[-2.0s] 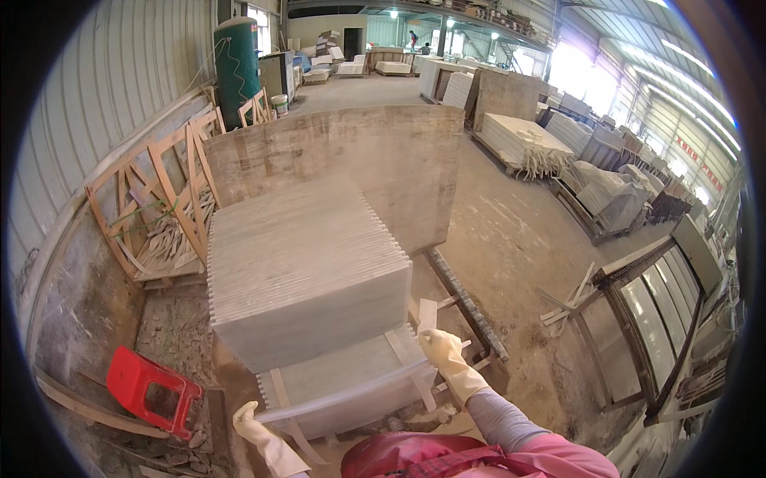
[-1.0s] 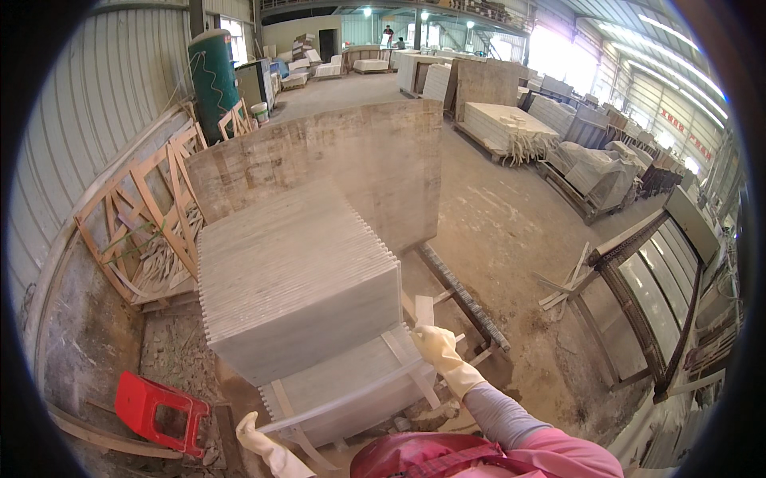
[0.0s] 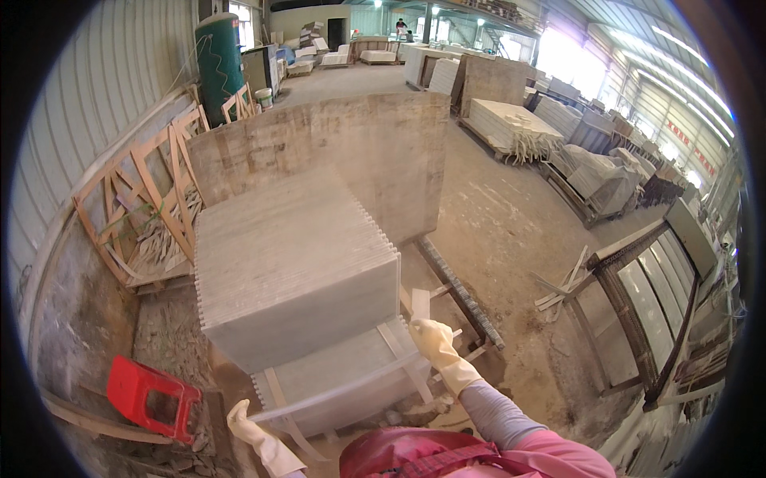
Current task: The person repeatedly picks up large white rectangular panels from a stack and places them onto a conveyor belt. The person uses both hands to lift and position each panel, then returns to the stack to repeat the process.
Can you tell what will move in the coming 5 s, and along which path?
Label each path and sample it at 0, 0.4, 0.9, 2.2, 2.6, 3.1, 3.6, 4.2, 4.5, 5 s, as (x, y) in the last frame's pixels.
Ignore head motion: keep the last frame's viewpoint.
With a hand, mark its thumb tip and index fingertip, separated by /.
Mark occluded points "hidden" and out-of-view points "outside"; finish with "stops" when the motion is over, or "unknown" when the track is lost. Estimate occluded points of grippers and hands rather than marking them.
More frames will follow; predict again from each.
white rectangular stone panel: (351, 399) (350, 399) (351, 395) (443, 411) (543, 404) (609, 382) (628, 353) (634, 334) (632, 335) (625, 344)
left hand: (244, 407)/(243, 404) (243, 409)/(243, 404) (243, 409)/(245, 403) (316, 401)/(317, 397) (461, 355)/(465, 351) (568, 312)/(570, 311) (598, 290)/(600, 289) (607, 271)/(608, 270) (606, 271)/(606, 271) (603, 265)/(597, 273)
right hand: (413, 327)/(414, 325) (412, 327)/(413, 324) (428, 326)/(430, 308) (551, 368)/(542, 379) (620, 418)/(607, 424) (647, 441)/(639, 441) (656, 417)/(651, 414) (658, 393)/(653, 389) (659, 388)/(654, 384) (657, 373)/(652, 377)

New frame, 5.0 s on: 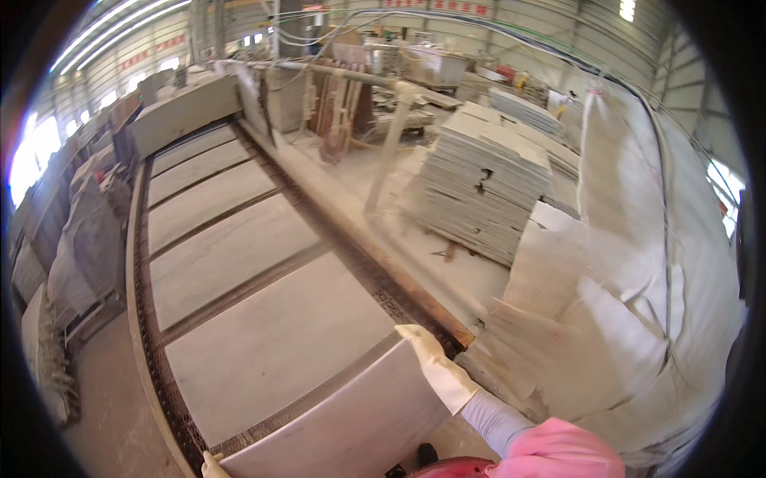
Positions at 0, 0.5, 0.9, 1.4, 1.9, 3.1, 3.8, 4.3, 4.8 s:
white rectangular stone panel: (349, 428) (339, 442) (336, 435) (341, 431) (347, 436) (344, 431) (342, 425) (339, 424) (336, 416)
left hand: (202, 447)/(216, 453) outside outside outside outside outside outside stops
right hand: (402, 329)/(399, 329) (387, 329)/(391, 326) (398, 315)/(399, 313) (448, 359)/(452, 367) (454, 366)/(449, 376) (448, 361)/(452, 366) (445, 359)/(448, 366) (445, 353)/(446, 360) (442, 349)/(447, 354)

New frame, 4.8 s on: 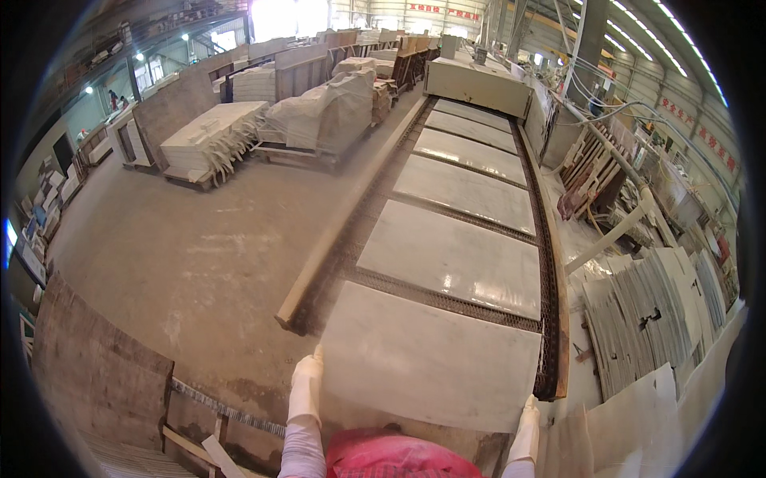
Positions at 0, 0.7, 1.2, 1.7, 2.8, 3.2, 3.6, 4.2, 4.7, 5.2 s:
left hand: (318, 345)/(313, 362) (322, 343)/(318, 358) (327, 339)/(324, 355) (327, 355)/(321, 366) (329, 347)/(323, 359) (311, 363)/(327, 365) (292, 403)/(308, 402) (301, 464)/(311, 464) outside outside
right hand: (532, 393)/(526, 404) (536, 387)/(533, 394) (534, 383)/(535, 386) (529, 378)/(528, 382) (526, 380)/(523, 386) (516, 387)/(511, 394) (507, 395)/(501, 404) (481, 402)/(476, 412) (476, 432)/(473, 436) (458, 435)/(456, 441)

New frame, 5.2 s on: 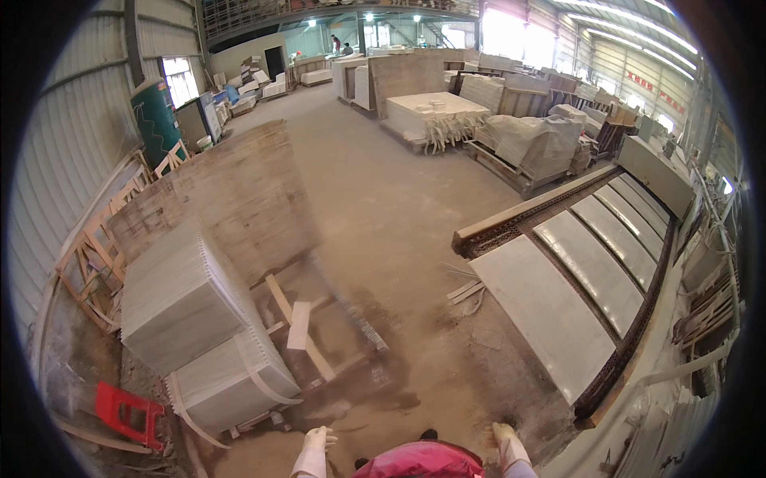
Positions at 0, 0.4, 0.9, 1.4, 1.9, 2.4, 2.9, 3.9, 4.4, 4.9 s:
white rectangular stone panel: (186, 330) (186, 330) (186, 330) (186, 330) (186, 330) (186, 330) (190, 335) (188, 341) (199, 368) (204, 374)
left hand: (321, 427)/(330, 431) (290, 475)/(299, 477) outside outside (221, 460)/(232, 459) (161, 387)/(165, 388) (137, 340)/(138, 349) (134, 352)/(137, 362) (147, 393)/(145, 386) (148, 396)/(148, 389)
right hand: (493, 424)/(486, 429) (453, 417)/(448, 426) (367, 407)/(373, 413) (319, 400)/(325, 407) (335, 394)/(338, 401) (317, 403)/(318, 411) (307, 398)/(309, 405) (240, 318)/(252, 322) (258, 327)/(259, 330) (265, 327)/(266, 337)

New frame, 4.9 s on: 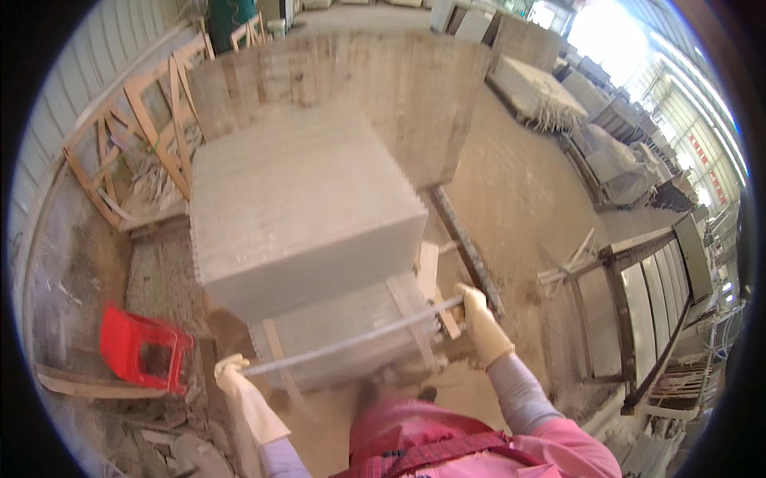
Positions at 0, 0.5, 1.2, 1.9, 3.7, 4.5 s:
left hand: (236, 369)/(233, 358) (235, 351)/(232, 342) (237, 354)/(237, 343) (235, 358)/(234, 347) stops
right hand: (459, 285)/(454, 296) (455, 274)/(451, 286) (438, 277)/(444, 267) (415, 283)/(418, 283) stops

